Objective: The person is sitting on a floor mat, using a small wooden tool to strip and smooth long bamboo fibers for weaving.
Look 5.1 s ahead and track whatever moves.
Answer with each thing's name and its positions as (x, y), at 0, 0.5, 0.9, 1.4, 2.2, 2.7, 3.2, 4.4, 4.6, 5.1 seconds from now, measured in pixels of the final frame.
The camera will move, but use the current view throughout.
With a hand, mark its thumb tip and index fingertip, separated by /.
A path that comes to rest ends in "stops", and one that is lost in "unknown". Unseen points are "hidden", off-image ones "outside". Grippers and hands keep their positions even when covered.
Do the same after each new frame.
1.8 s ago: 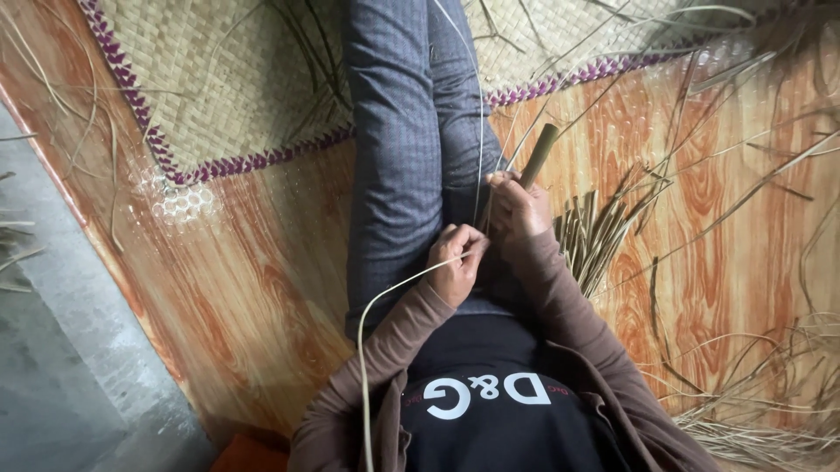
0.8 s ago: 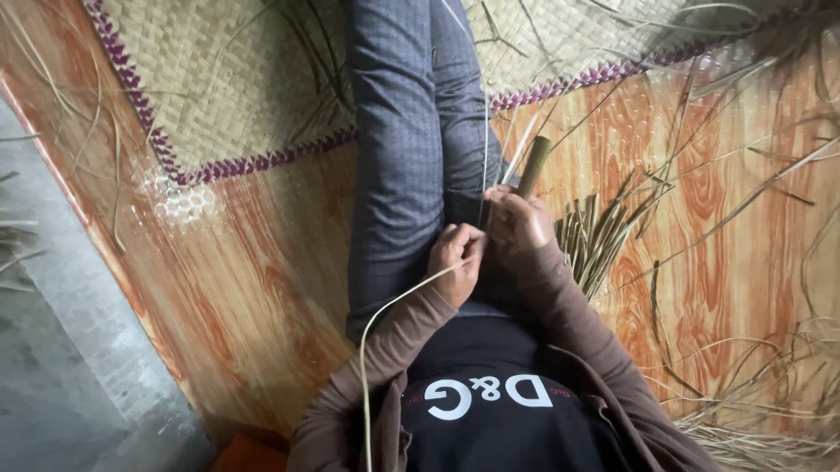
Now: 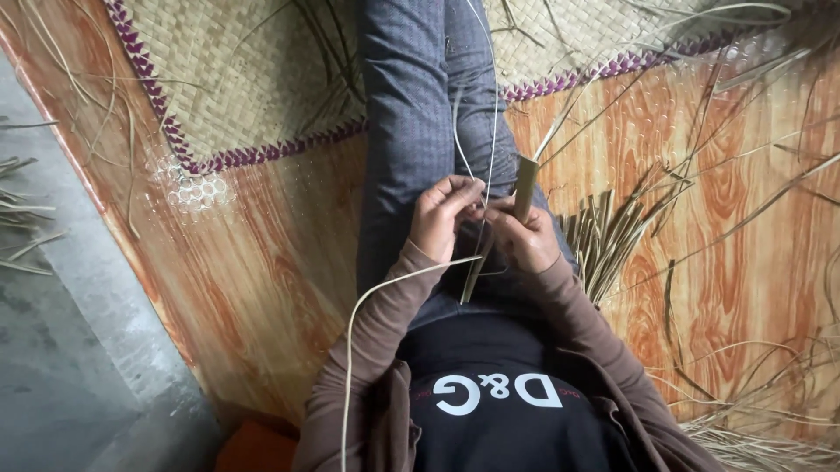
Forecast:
small flat wooden tool: (524, 193) (521, 205) (538, 190) (523, 199) (509, 204) (507, 216) (499, 244) (562, 172) (560, 165) (565, 155)
bunch of long pale bamboo strips: (486, 216) (492, 225) (493, 215) (486, 209) (488, 199) (484, 197) (474, 222) (501, 184) (504, 185) (504, 202)
left hand: (478, 184)/(480, 186) (319, 11)/(327, 2) (485, 184)/(486, 173) (489, 208)/(489, 209) (484, 185)/(486, 183) (480, 173)/(482, 169) (461, 146)/(461, 142) (510, 197)/(506, 196) (505, 202)/(501, 200) (496, 228)/(494, 226)
right hand: (490, 214)/(488, 214) (498, 232)/(492, 235) (500, 208)/(498, 208) (496, 220)/(493, 221) (485, 227)/(479, 227) (485, 234)/(481, 236) (480, 257)/(474, 254) (524, 177)/(519, 195) (522, 175)/(517, 185) (523, 164)/(523, 170)

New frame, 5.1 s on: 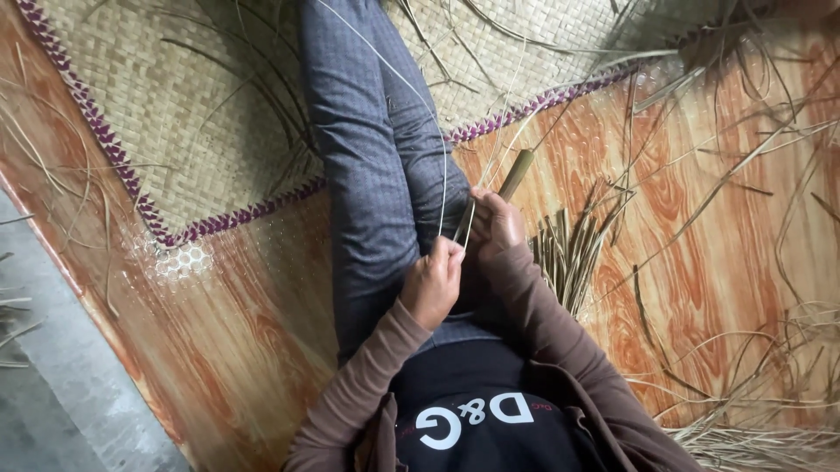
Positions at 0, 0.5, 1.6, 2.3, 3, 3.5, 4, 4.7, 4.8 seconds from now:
small flat wooden tool: (513, 180) (511, 178) (477, 215) (467, 217) (463, 218) (458, 233) (436, 287) (477, 179) (483, 172)
bunch of long pale bamboo strips: (466, 229) (431, 255) (434, 239) (431, 235) (439, 227) (436, 228) (424, 243) (439, 199) (444, 193)
left hand: (462, 255)/(460, 253) (408, 320)/(411, 315) (433, 242)/(435, 253) (425, 232)/(431, 234) (435, 231)/(438, 230) (433, 218)/(436, 214) (425, 206)/(429, 203) (440, 193)/(439, 190) (440, 188)/(442, 187)
right hand: (478, 192)/(479, 198) (480, 187)/(477, 190) (442, 232)/(435, 229) (436, 237)/(436, 242) (444, 233)/(441, 241) (440, 250)/(437, 254) (426, 297)/(427, 294) (446, 200)/(446, 210) (448, 194)/(449, 202)

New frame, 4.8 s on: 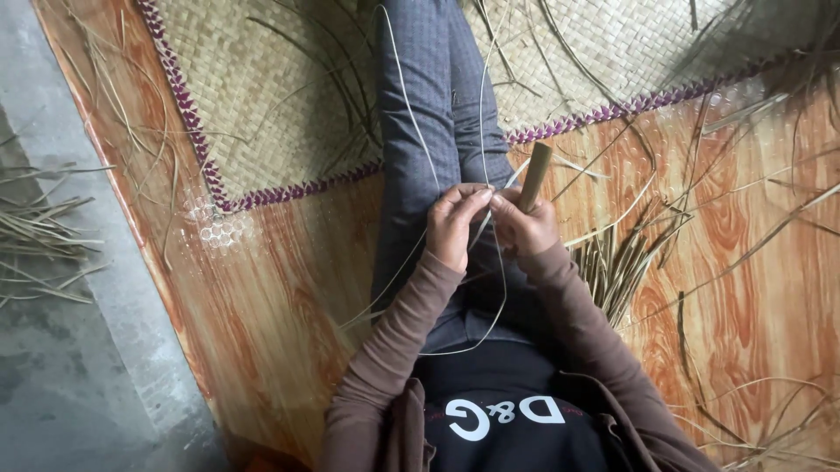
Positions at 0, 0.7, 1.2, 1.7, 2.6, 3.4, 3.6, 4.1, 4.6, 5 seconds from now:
small flat wooden tool: (533, 180) (534, 182) (509, 252) (507, 382) (550, 147) (541, 159) (545, 152) (548, 154) (540, 153) (547, 154)
bunch of long pale bamboo strips: (491, 197) (508, 184) (498, 199) (502, 214) (508, 178) (510, 177) (509, 172) (513, 178) stops
left hand: (488, 191)/(489, 190) (514, 171)/(513, 181) (503, 162)/(502, 164) (501, 161)/(504, 160) (506, 163)/(504, 162) (514, 160)/(512, 167) (509, 161)/(508, 167) (512, 169)/(510, 167) (514, 159)/(515, 165) (521, 169)/(516, 167)
right hand: (495, 197)/(494, 206) (509, 199)/(507, 211) (491, 269)/(489, 269) (505, 386)/(516, 391) (510, 169)/(513, 177) (514, 179)/(512, 187) (513, 172)/(513, 180) (514, 175)/(513, 176) (519, 174)/(514, 176) (522, 176)/(521, 185)

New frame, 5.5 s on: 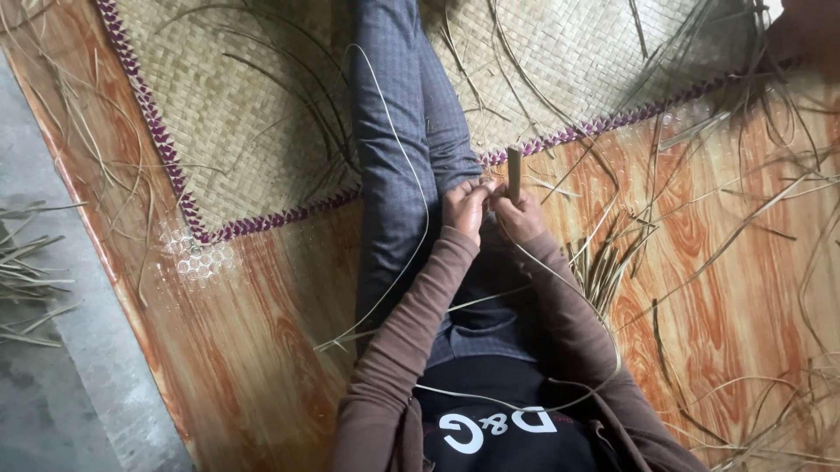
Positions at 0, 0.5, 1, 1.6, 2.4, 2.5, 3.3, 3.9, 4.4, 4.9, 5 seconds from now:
small flat wooden tool: (514, 178) (523, 188) (663, 160) (586, 176) (486, 196) (488, 193) (652, 151) (506, 237) (472, 226) (579, 178) (592, 175)
bunch of long pale bamboo strips: (492, 191) (498, 199) (518, 229) (443, 222) (460, 205) (459, 206) (431, 225) (463, 219) (451, 234) (418, 226) (396, 228)
left hand: (495, 181)/(495, 185) (497, 178)/(496, 180) (514, 226)/(521, 227) (422, 243)/(426, 242) (456, 242)/(461, 239) (461, 245)/(465, 244) (392, 261)/(395, 270) (442, 254)/(438, 260) (450, 268)/(448, 272) (363, 304)/(376, 297) (302, 309)/(314, 298)
right hand: (498, 198)/(493, 200) (502, 210)/(499, 212) (624, 159)/(617, 164) (807, 182)/(802, 179) (467, 204)/(479, 221) (475, 200)/(487, 218) (635, 161)/(640, 181) (490, 243)/(499, 257) (467, 230)/(474, 246) (569, 169)/(570, 201) (582, 170)/(584, 201)

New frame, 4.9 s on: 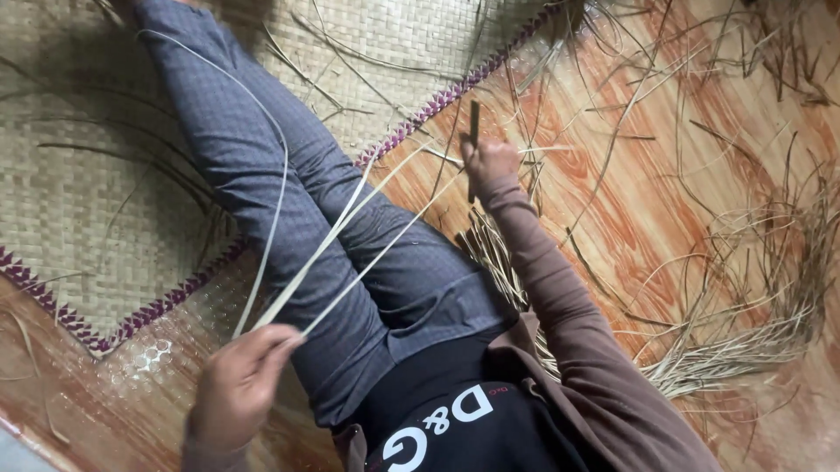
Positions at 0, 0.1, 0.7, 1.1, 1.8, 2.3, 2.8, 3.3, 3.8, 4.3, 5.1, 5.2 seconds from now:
small flat wooden tool: (474, 140) (486, 132) (414, 205) (414, 206) (497, 127) (407, 204) (492, 125) (434, 202) (521, 93) (422, 184) (405, 246) (398, 262)
bunch of long pale bamboo strips: (328, 246) (308, 256) (317, 254) (328, 251) (324, 255) (326, 253) (317, 255) (327, 243) (313, 247) (320, 245) (312, 250) (309, 250)
left hand: (288, 351)/(299, 339) (229, 380)/(239, 363) (397, 256)/(395, 243) (407, 253)/(408, 246) (387, 262)/(382, 271) (395, 265)/(393, 272) (383, 266)/(384, 274) (405, 240)/(406, 248) (399, 260)/(407, 268) (398, 227)/(409, 234) (392, 222)/(395, 225) (380, 216)/(383, 218)
right hand: (461, 135)/(475, 164) (474, 132)/(489, 159) (405, 215)/(420, 223) (406, 215)/(424, 228) (479, 136)/(492, 149) (395, 214)/(409, 225) (466, 125)/(471, 129) (407, 213)/(420, 232) (446, 106)/(437, 99) (399, 204)/(400, 215) (394, 252)/(388, 244) (393, 270)/(390, 262)

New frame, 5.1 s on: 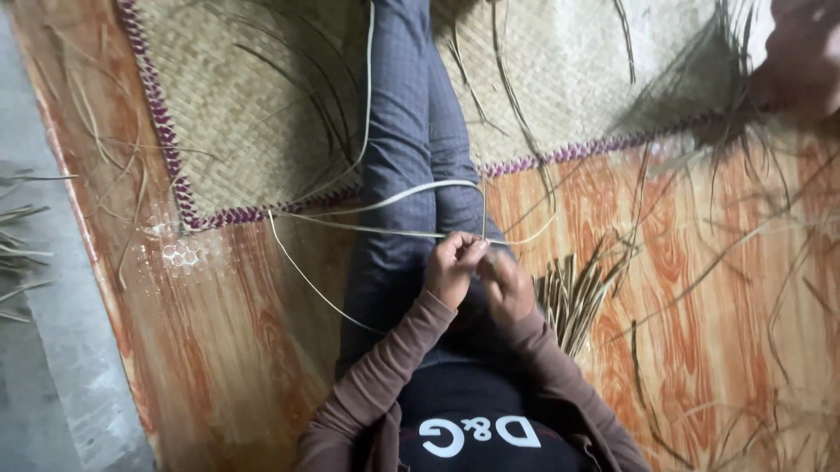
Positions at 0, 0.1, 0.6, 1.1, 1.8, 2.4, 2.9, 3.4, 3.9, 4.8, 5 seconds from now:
small flat wooden tool: (491, 269) (475, 280) (444, 321) (521, 246) (527, 218) (540, 214) (536, 205) (539, 180) (569, 174) (529, 242) (519, 255)
bunch of long pale bamboo strips: (407, 233) (403, 233) (401, 209) (400, 220) (411, 234) (427, 234) (427, 232) (428, 233) (429, 229) (432, 225) (432, 216)
left hand: (486, 243)/(485, 247) (478, 233)/(478, 236) (463, 198)/(465, 199) (461, 209)/(465, 213) (483, 232)/(483, 241) (496, 228)/(497, 242) (501, 228)/(500, 236) (501, 242)/(501, 248) (500, 246)/(503, 251) (506, 231)/(504, 234) (498, 206)/(499, 218)
right hand: (479, 270)/(476, 260) (468, 285)/(468, 277) (436, 325)/(448, 318) (487, 257)/(477, 251) (494, 227)/(490, 228) (506, 222)/(501, 221) (504, 214)/(503, 219) (509, 187)/(512, 196) (545, 179)/(538, 181) (506, 241)/(506, 241) (503, 261)/(502, 260)

